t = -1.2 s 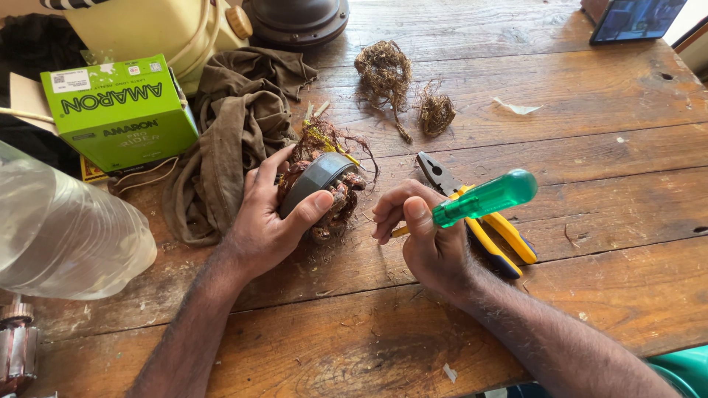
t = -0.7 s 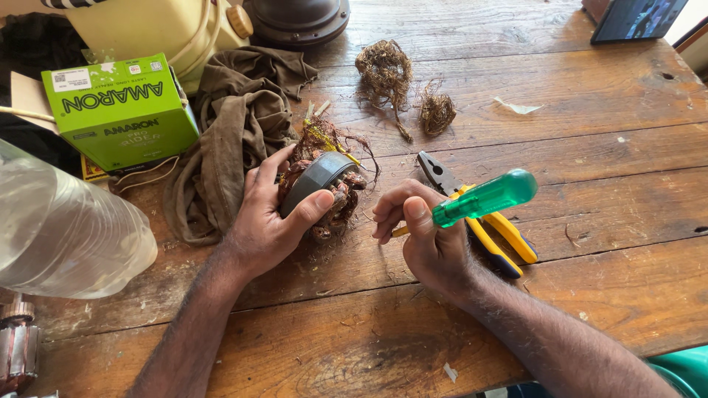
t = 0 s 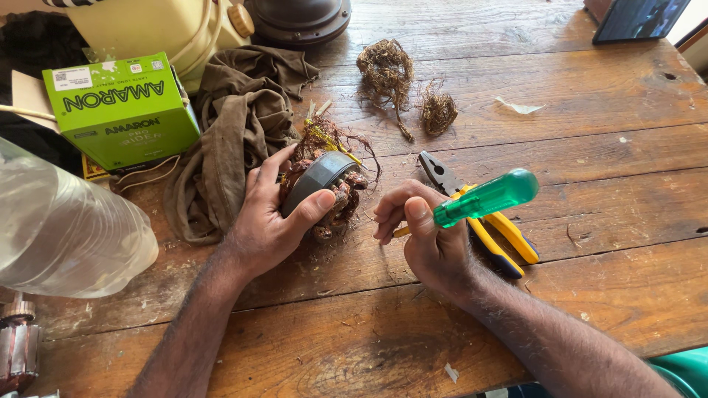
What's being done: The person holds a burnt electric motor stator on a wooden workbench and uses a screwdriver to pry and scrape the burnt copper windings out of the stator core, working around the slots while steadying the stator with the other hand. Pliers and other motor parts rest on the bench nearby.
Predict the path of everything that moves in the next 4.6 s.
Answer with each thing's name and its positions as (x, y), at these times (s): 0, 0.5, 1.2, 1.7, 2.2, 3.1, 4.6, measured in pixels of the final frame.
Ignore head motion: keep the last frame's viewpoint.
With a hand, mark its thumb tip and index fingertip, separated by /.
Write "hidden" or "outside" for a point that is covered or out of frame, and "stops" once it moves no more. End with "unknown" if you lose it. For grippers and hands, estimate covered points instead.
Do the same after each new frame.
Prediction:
green-handled screwdriver: (464, 207) (467, 209) (465, 213) (461, 213) (459, 213) (458, 212) (446, 237)
left hand: (328, 198)/(288, 144) (327, 197)/(290, 147) (332, 192)/(317, 173) (333, 194)/(317, 177) (333, 194)/(317, 177) (333, 194)/(317, 177) (331, 194)/(323, 184)
right hand: (417, 203)/(384, 215) (419, 203)/(385, 214) (417, 207)/(383, 216) (413, 208)/(382, 217) (413, 208)/(381, 216) (414, 210)/(382, 218) (392, 211)/(373, 224)

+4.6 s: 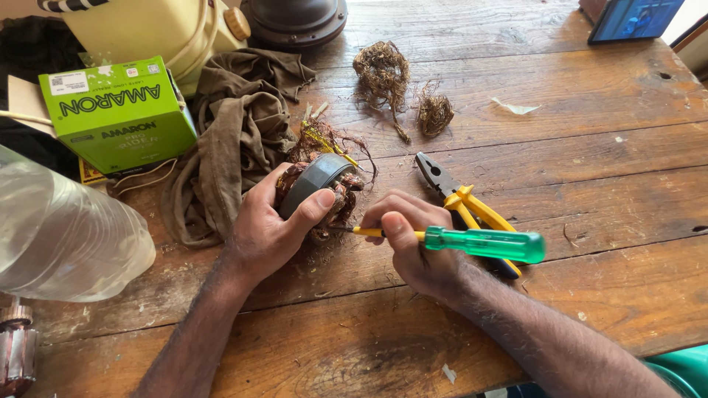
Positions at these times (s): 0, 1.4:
green-handled screwdriver: (442, 239) (437, 255)
left hand: (327, 196)/(320, 186) (326, 197)/(310, 169)
right hand: (388, 213)/(370, 226) (364, 223)/(359, 222)

